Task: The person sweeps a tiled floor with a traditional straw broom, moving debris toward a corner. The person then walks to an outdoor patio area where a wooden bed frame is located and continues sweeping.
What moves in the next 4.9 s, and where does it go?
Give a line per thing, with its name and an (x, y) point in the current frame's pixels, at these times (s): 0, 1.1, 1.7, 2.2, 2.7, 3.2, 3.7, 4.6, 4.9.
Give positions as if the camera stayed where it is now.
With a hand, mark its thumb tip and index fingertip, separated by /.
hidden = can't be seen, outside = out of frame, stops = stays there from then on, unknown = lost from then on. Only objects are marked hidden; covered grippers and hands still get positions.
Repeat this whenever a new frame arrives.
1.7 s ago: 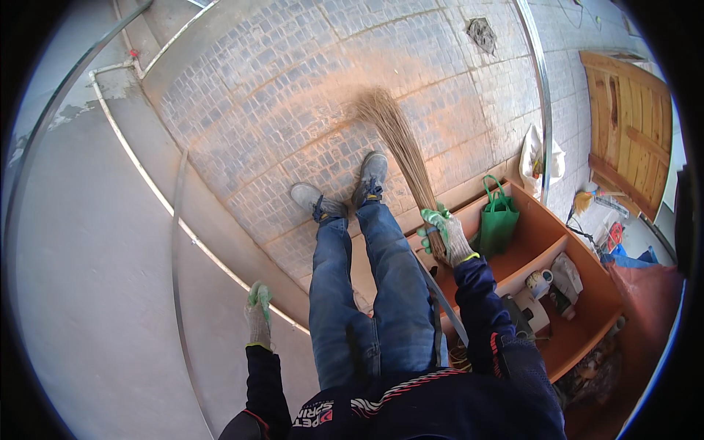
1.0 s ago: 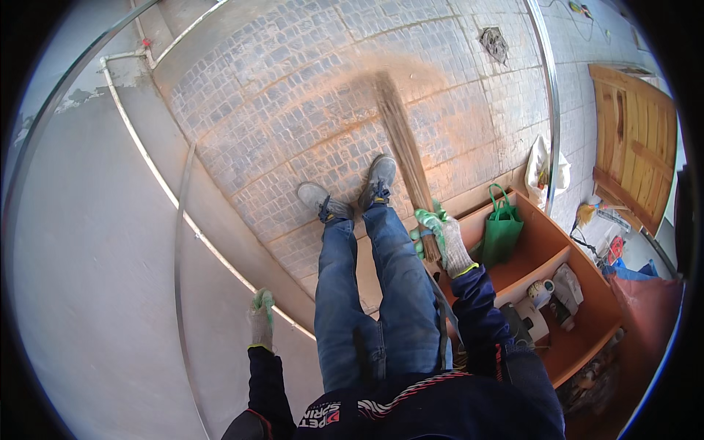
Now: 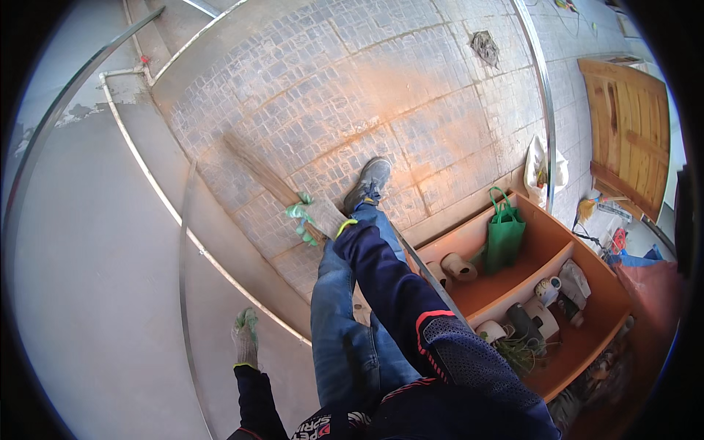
straw broom: (277, 187) (415, 163) (407, 165) (404, 155) (341, 174) (327, 195) (355, 216) (407, 145) (386, 83)
left hand: (250, 313)/(251, 309) (246, 298)/(247, 292) (240, 288)/(241, 283) (238, 283)/(239, 278) (246, 294)/(247, 287) (251, 298)/(250, 293) (246, 291)/(245, 285) (388, 144)/(374, 152) (351, 75)/(354, 73)
right hand: (295, 210)/(300, 207) (430, 228)/(432, 211) (410, 224)/(408, 211) (397, 204)/(403, 198) (349, 220)/(352, 219) (349, 235)/(351, 225) (382, 250)/(381, 241) (336, 184)/(359, 163) (300, 90)/(293, 80)

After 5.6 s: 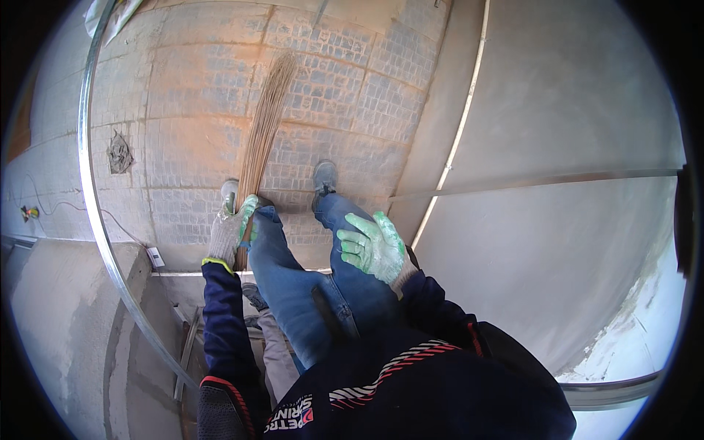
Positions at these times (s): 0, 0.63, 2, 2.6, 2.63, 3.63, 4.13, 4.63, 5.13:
straw broom: (256, 157) (229, 178) (352, 134) (250, 115) (240, 120) (310, 104) (221, 98) (212, 92) (243, 104)
left hand: (253, 201)/(235, 190) (218, 214)/(207, 216) (330, 186)/(304, 173) (250, 150)/(241, 166) (248, 156)/(239, 171) (293, 146)/(271, 150) (231, 145)/(223, 160) (221, 124)/(217, 144) (249, 138)/(235, 151)
right hand: (380, 212)/(348, 218) (366, 251)/(339, 256) (383, 220)/(345, 219) (397, 189)/(366, 200) (396, 189)/(365, 199) (384, 188)/(358, 199) (386, 185)/(357, 197) stops

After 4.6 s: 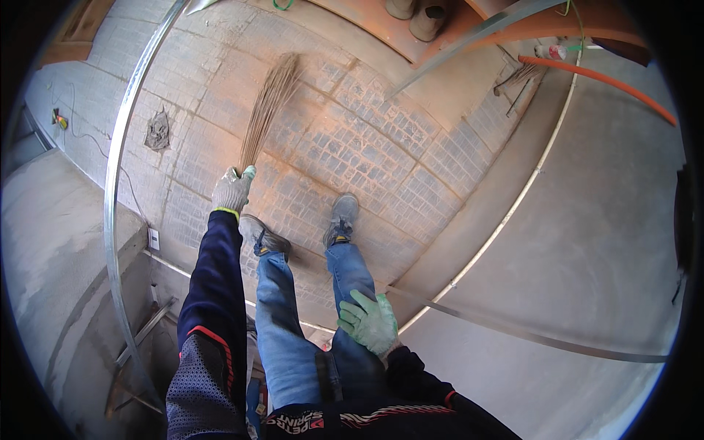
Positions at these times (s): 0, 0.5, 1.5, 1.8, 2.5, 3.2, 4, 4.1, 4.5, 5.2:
straw broom: (259, 130) (282, 157) (325, 211) (223, 132) (237, 164) (281, 179) (310, 165) (371, 196) (318, 160) (293, 170)
left hand: (254, 168)/(245, 183) (275, 194)/(258, 197) (304, 238)/(290, 232) (222, 165)/(218, 180) (222, 199)/(211, 205) (271, 229)/(262, 236) (289, 207)/(270, 203) (347, 219)/(330, 209) (315, 193)/(309, 194) (300, 210)/(295, 211)
right hand: (382, 296)/(352, 294) (382, 290)/(355, 291) (363, 301)/(340, 300) (360, 322)/(339, 318) (363, 321)/(338, 316) (369, 320)/(341, 315) stops

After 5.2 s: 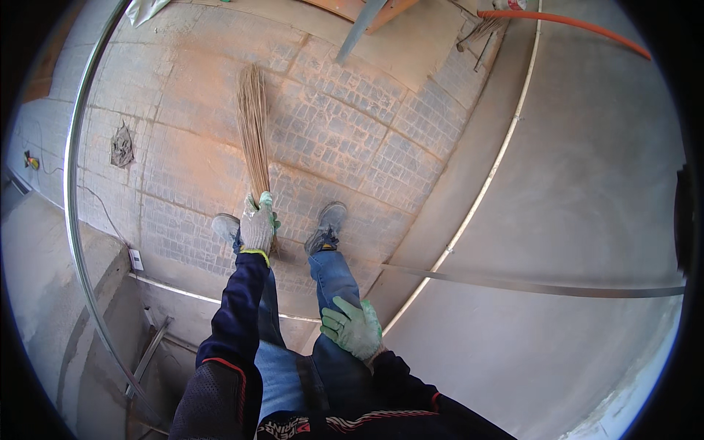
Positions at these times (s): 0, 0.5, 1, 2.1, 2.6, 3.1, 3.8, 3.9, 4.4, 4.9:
straw broom: (256, 154) (282, 142) (275, 125) (358, 156) (327, 209) (268, 165) (210, 198) (174, 191) (230, 188) (222, 178)
left hand: (270, 195)/(266, 197) (271, 178)/(261, 174) (258, 158)/(243, 152) (346, 180)/(334, 173) (298, 228)/(289, 216) (243, 215)/(228, 202) (198, 232)/(191, 224) (175, 229)/(167, 224) (258, 268)/(260, 256) (260, 318)/(258, 310)
right hand: (366, 301)/(334, 301) (363, 301)/(333, 301) (363, 300)/(333, 302) (366, 302)/(333, 302) (365, 299)/(336, 300) (354, 293)/(330, 297) (351, 291)/(330, 293) (347, 291)/(328, 293) (256, 262)/(257, 259) (266, 182)/(265, 157)

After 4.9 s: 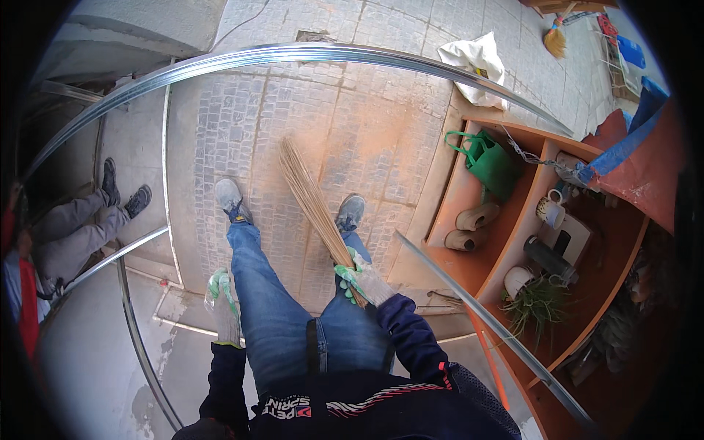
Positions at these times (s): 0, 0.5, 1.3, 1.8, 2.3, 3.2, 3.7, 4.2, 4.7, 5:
straw broom: (321, 220) (383, 191) (337, 190) (323, 220) (416, 183) (407, 193) (383, 166) (334, 198) (290, 221) (365, 181)
left hand: (224, 279)/(223, 269) (230, 319)/(226, 313) (254, 341)/(250, 337) (251, 337)/(248, 332) (265, 336)/(264, 332) (245, 323)/(243, 319) (238, 323)/(236, 319) (244, 318)/(242, 314) (250, 317)/(249, 313) (242, 318)/(240, 314)
right hand: (336, 271)/(343, 250) (404, 216)/(411, 209) (367, 219)/(371, 213) (375, 271)/(381, 242) (427, 226)/(436, 211) (409, 241)/(420, 224) (393, 206)/(399, 197) (361, 236)/(367, 223) (323, 258)/(329, 237) (377, 222)/(382, 214)

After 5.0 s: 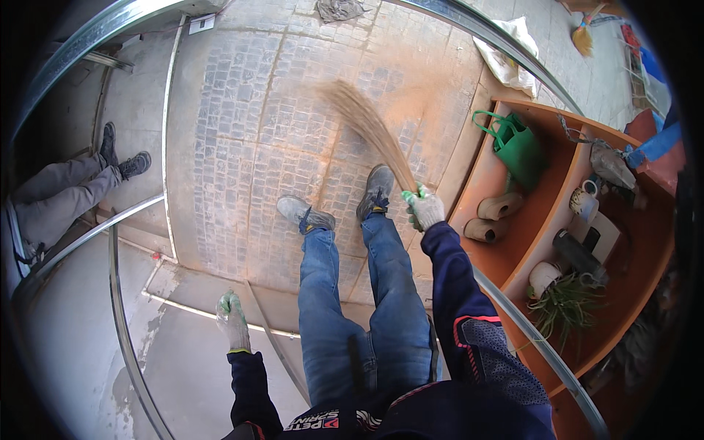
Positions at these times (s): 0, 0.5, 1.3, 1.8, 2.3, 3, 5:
straw broom: (388, 148) (405, 164) (438, 166) (416, 179) (444, 218) (462, 258) hidden
left hand: (234, 298)/(232, 293) (241, 298)/(240, 293) (248, 300)/(247, 295) (254, 295)/(257, 298) (239, 298)/(243, 296) (212, 270)/(213, 266) unknown
right hand: (399, 196)/(404, 188) (429, 209)/(440, 193) (448, 221)/(459, 213) (437, 217)/(446, 210) (443, 264)/(445, 264) (449, 286)/(444, 289) (391, 300)/(391, 306)

